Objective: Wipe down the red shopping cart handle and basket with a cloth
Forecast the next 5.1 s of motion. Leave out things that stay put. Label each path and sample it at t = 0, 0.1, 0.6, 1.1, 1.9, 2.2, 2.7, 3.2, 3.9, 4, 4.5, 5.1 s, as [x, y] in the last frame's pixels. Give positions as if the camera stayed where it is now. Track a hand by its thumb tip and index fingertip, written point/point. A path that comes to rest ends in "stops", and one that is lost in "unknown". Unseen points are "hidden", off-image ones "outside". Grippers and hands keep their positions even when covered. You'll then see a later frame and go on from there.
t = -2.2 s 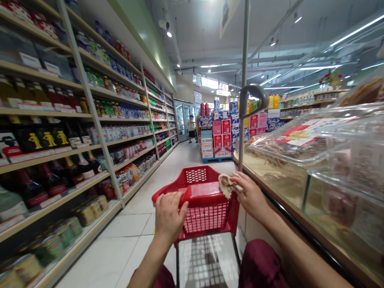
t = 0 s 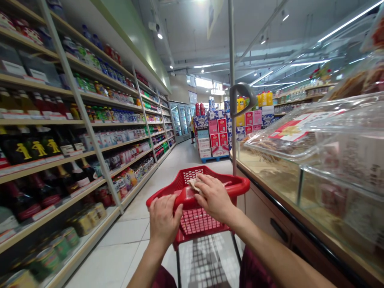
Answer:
crumpled white cloth: [195, 184] [197, 183] [206, 189] [230, 177] [215, 183] [232, 181] [227, 182] [225, 181] [197, 185] [217, 182] [219, 182] [233, 176]
left hand: [181, 204]/[178, 194] [181, 204]/[178, 195] [180, 204]/[179, 195] [181, 203]/[178, 194] [180, 204]/[178, 194] [180, 205]/[178, 195] [190, 204]/[190, 190] [189, 206]/[188, 191] [189, 205]/[188, 191] [188, 205]/[188, 191] [188, 206]/[187, 191] [196, 206]/[193, 190]
right hand: [198, 191]/[194, 184] [204, 191]/[198, 183] [214, 195]/[206, 188] [237, 172]/[231, 171] [218, 196]/[207, 187] [236, 190]/[225, 182] [230, 190]/[221, 178] [227, 191]/[216, 181] [205, 200]/[194, 190] [218, 194]/[208, 183] [220, 193]/[210, 184] [240, 173]/[233, 173]

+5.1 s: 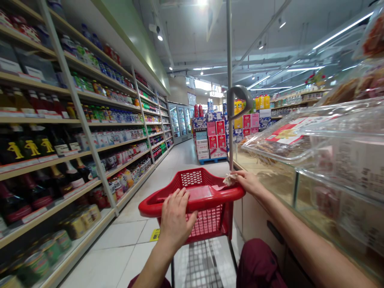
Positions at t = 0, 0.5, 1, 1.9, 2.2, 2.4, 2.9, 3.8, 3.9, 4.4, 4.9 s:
crumpled white cloth: [230, 179] [219, 189] [227, 183] [230, 182] [213, 185] [220, 184] [209, 187] [207, 188] [200, 191] [208, 187] [219, 184]
right hand: [238, 176]/[231, 176] [227, 198]/[216, 188] [230, 194]/[220, 184] [230, 196]/[220, 185] [220, 201]/[210, 191] [224, 198]/[214, 187] [213, 203]/[202, 193] [212, 204]/[202, 193] [209, 207]/[198, 197] [212, 202]/[202, 194] [218, 197]/[208, 186]

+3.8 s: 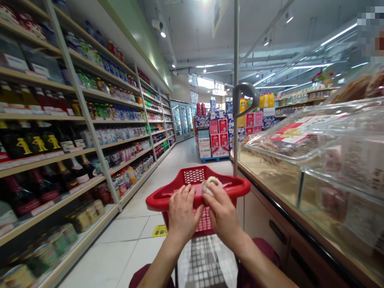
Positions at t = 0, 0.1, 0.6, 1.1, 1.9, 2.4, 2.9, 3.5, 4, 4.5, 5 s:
crumpled white cloth: [211, 186] [204, 189] [211, 185] [222, 182] [191, 192] [194, 192] [205, 187] [198, 192] [186, 194] [181, 193] [202, 191]
left hand: [199, 203]/[196, 188] [199, 204]/[196, 188] [199, 204]/[196, 188] [199, 204]/[195, 189] [193, 188]/[192, 181] [195, 190]/[196, 183] [204, 192]/[206, 186] [197, 195]/[199, 190] [190, 191]/[194, 190] [188, 189]/[191, 188] [200, 191]/[203, 190]
right hand: [215, 201]/[205, 191] [212, 205]/[201, 195] [215, 200]/[205, 191] [221, 195]/[211, 184] [213, 189]/[211, 180] [213, 191]/[212, 176] [213, 194]/[212, 177] [212, 198]/[211, 180] [212, 198]/[212, 180] [213, 198]/[213, 179] [214, 198]/[215, 178]

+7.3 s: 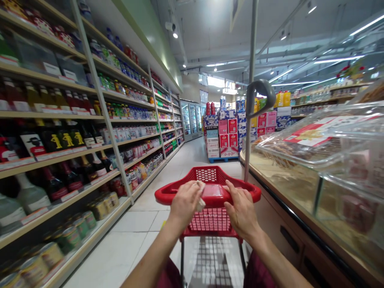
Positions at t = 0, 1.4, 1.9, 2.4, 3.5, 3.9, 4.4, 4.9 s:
crumpled white cloth: [200, 194] [175, 196] [175, 195] [192, 196] [184, 200] [193, 195] [193, 198] [216, 191]
left hand: [204, 193]/[206, 189] [179, 196]/[182, 192] [176, 194]/[179, 191] [190, 195]/[194, 190] [187, 196]/[190, 191] [191, 200]/[196, 193] [195, 196]/[198, 191] [218, 202]/[210, 175]
right hand: [226, 202]/[226, 181] [228, 201]/[227, 182] [229, 201]/[228, 183] [229, 200]/[228, 183] [229, 201]/[227, 184] [229, 201]/[227, 184] [230, 201]/[226, 185] [219, 195]/[215, 179]

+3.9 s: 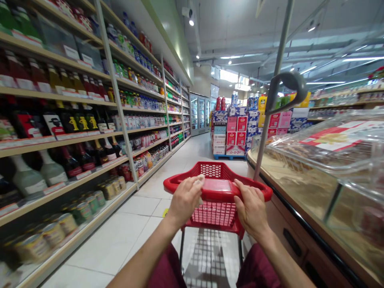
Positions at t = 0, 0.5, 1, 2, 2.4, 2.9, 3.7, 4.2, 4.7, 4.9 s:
crumpled white cloth: [200, 186] [200, 189] [223, 185] [239, 183] [226, 180] [224, 181] [254, 176] [226, 184] [224, 185] [233, 183]
left hand: [198, 191]/[203, 185] [202, 188]/[205, 183] [224, 196]/[219, 169] [208, 200]/[203, 182] stops
right hand: [236, 196]/[235, 180] [237, 196]/[235, 180] [227, 189]/[224, 173] [236, 190]/[230, 183] [229, 191]/[223, 187] [228, 193]/[221, 190] [259, 181]/[251, 179] [233, 200]/[223, 191] [233, 199]/[223, 188] [239, 200]/[230, 188]

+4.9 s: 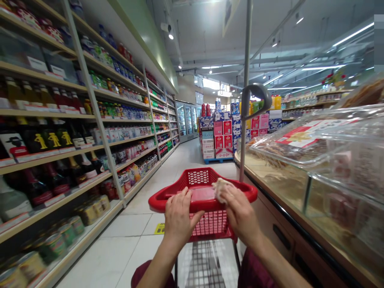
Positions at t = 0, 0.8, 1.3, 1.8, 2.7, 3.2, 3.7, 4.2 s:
crumpled white cloth: [221, 189] [204, 192] [198, 195] [200, 193] [205, 192] [204, 192] [207, 191] [218, 188]
right hand: [227, 205]/[218, 194] [214, 206]/[203, 194] [209, 208]/[198, 196] [211, 209]/[199, 196] [215, 208]/[203, 194] [213, 207]/[202, 194] [215, 207]/[206, 195] [223, 203]/[213, 191]

